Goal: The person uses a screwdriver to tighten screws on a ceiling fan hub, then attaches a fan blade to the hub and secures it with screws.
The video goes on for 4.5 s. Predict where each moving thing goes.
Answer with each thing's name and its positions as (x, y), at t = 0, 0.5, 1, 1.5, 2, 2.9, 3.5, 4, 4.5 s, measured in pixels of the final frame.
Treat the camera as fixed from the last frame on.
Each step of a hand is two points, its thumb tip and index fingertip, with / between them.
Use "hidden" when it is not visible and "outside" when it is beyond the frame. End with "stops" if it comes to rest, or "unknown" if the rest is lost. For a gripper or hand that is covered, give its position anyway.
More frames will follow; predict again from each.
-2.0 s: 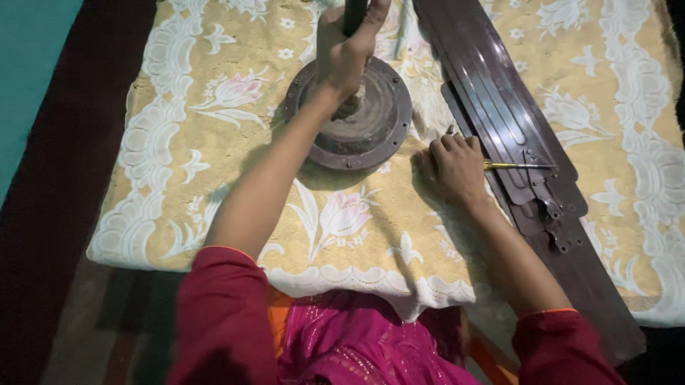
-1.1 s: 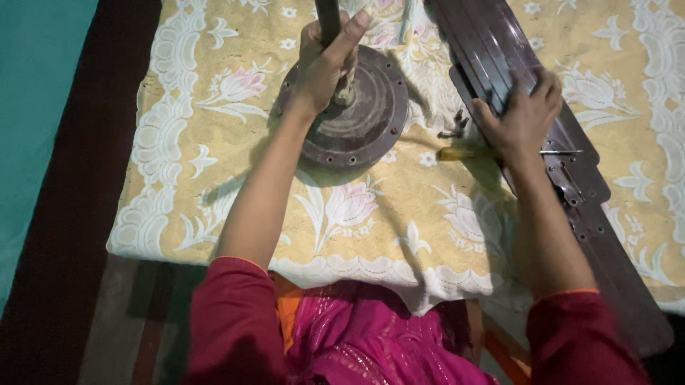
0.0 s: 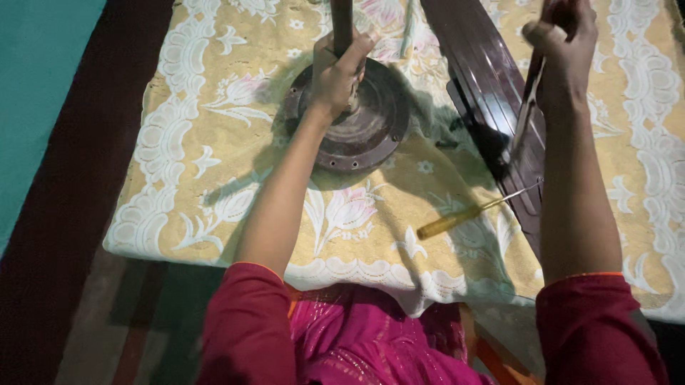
dark brown fan blade: (541, 59) (516, 45) (585, 56) (569, 80) (555, 119) (542, 134) (523, 131) (524, 129) (537, 147)
left hand: (370, 39)/(359, 60) (375, 39)/(367, 66) (369, 50)/(368, 62) (338, 60)/(345, 86) (373, 90)/(340, 57) (369, 176)/(373, 142) (407, 154)/(402, 127) (424, 167)/(438, 155) (378, 165)/(379, 140)
right hand: (533, 35)/(549, 26) (571, 1)/outside (609, 61)/(618, 53) (571, 95)/(568, 86) (532, 126)/(530, 120) (439, 177)/(441, 101) (443, 159)/(450, 93) (452, 144)/(466, 103) (469, 158)/(473, 120)

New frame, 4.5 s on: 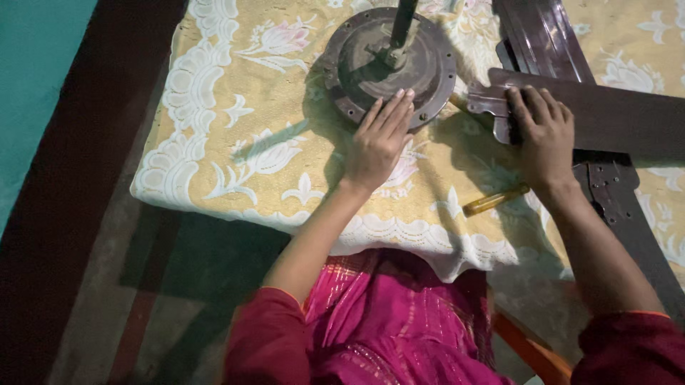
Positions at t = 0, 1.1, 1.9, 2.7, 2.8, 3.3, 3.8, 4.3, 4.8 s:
dark brown fan blade: (589, 118) (591, 97) (592, 74) (608, 60) (608, 58) (604, 69) (602, 63) (625, 60) (625, 59)
left hand: (409, 135)/(414, 108) (432, 120)/(439, 89) (481, 99)/(472, 99) (501, 93)/(499, 88) (501, 94)/(497, 87) (491, 97)/(478, 101) (487, 85)/(494, 83) (486, 95)/(479, 97) (494, 108)/(490, 99)
right hand: (504, 132)/(515, 91) (460, 125)/(477, 62) (509, 92)/(508, 62) (530, 91)/(525, 59) (530, 92)/(525, 58) (537, 125)/(535, 112) (497, 118)/(501, 107) (571, 90)/(572, 77) (473, 59)/(468, 47)

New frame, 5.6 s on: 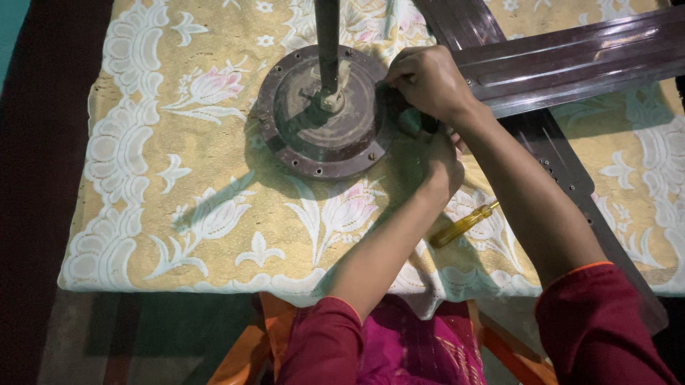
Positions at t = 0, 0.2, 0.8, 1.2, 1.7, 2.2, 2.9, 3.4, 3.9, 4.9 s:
dark brown fan blade: (551, 66) (549, 65) (547, 67) (549, 69) (550, 66) (560, 66) (540, 74) (562, 63) (548, 81) (543, 69)
yellow-handled screwdriver: (481, 214) (481, 214) (481, 214) (481, 214) (481, 214) (481, 209) (534, 50) (497, 141) (472, 203) (451, 194)
left hand: (447, 121)/(440, 117) (449, 119)/(444, 116) (448, 109)/(443, 106) (452, 109)/(445, 101) (449, 106)/(441, 100) (444, 102)/(436, 107) (445, 101)/(442, 104) (443, 103)/(427, 108) (443, 103)/(439, 112) (443, 109)/(444, 108)
right hand: (399, 81)/(387, 76) (396, 84)/(385, 79) (391, 81)/(385, 77) (382, 84)/(394, 75) (387, 81)/(387, 73) (478, 214)/(463, 196) (549, 74)/(547, 60) (461, 32)/(462, 38) (485, 198)/(456, 201) (406, 47)/(402, 34)

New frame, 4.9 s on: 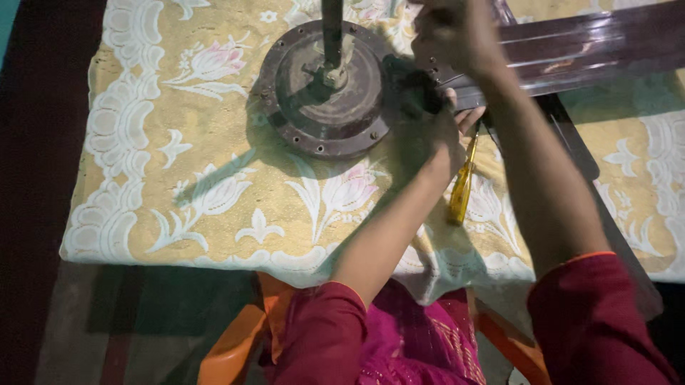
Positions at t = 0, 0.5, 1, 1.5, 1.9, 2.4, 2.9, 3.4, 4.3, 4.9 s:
dark brown fan blade: (557, 57) (551, 56) (552, 57) (550, 60) (554, 65) (554, 63) (553, 62) (558, 74) (553, 66) (550, 66)
small metal screw: (390, 61) (394, 61) hidden hidden hidden hidden (396, 69) (399, 68) (403, 65) (398, 66)
left hand: (451, 96)/(452, 95) (453, 94)/(451, 91) (465, 91)/(459, 90) (457, 96)/(453, 99) (459, 97)/(460, 98) (455, 98)/(454, 93) (457, 95)/(461, 93) (466, 95)/(465, 94) (464, 100)/(463, 93) (461, 98)/(464, 96)
right hand: (418, 28)/(415, 13) (405, 56)/(398, 48) (396, 61)/(395, 57) (395, 63)/(402, 54) (394, 64)/(412, 58) (388, 64)/(411, 55) (411, 67)/(398, 60) (414, 71)/(403, 59) (415, 66)/(408, 53) (407, 65)/(402, 57)

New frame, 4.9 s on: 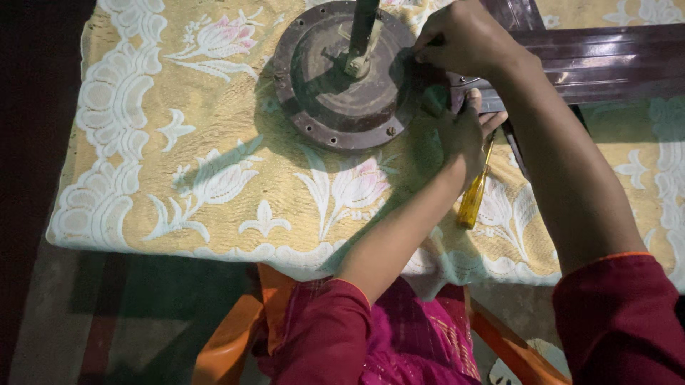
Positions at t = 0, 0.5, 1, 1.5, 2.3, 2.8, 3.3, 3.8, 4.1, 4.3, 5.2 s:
dark brown fan blade: (567, 66) (573, 68) (572, 66) (570, 69) (620, 64) (608, 67) (576, 53) (608, 49) (617, 46) (618, 49) (636, 48)
yellow-handled screwdriver: (478, 182) (478, 182) (478, 182) (478, 182) (478, 182) (488, 205) (494, 140) (506, 17) (498, 10) (499, 8) outside
left hand: (474, 93)/(475, 90) (474, 92)/(473, 90) (475, 95)/(468, 96) (473, 91)/(473, 89) (460, 87)/(451, 90) (456, 74)/(435, 78) (461, 68)/(453, 67) (468, 70)/(463, 75) (467, 72)/(463, 73) (466, 73)/(459, 79) (469, 74)/(467, 77)
right hand: (423, 54)/(419, 45) (411, 43)/(429, 42) (421, 47)/(442, 32) (423, 57)/(421, 44) (516, 60)/(515, 58) (491, 191)/(472, 177) (635, 57)/(626, 51) (507, 13)/(492, 3) (501, 9)/outside (494, 8)/outside outside

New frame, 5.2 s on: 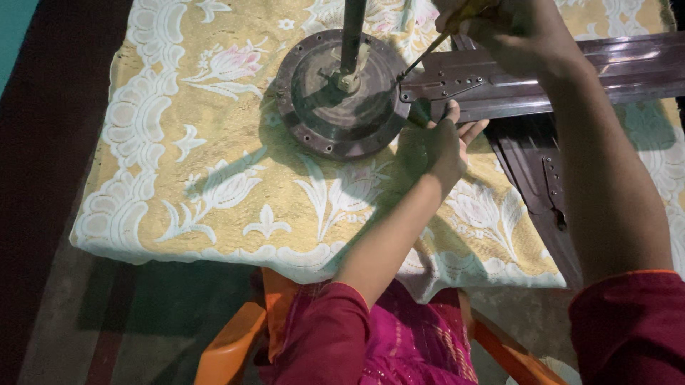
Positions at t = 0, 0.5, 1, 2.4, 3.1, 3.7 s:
dark brown fan blade: (599, 71) (600, 72) (601, 72) (574, 73) (564, 76) (573, 76)
yellow-handled screwdriver: (449, 29) (449, 28) (443, 25) (433, 23) stops
right hand: (463, 27)/(452, 19) (462, 24)/(453, 12) (452, 23)/(442, 12) outside (417, 5)/(436, 6) (432, 12)/(436, 4)

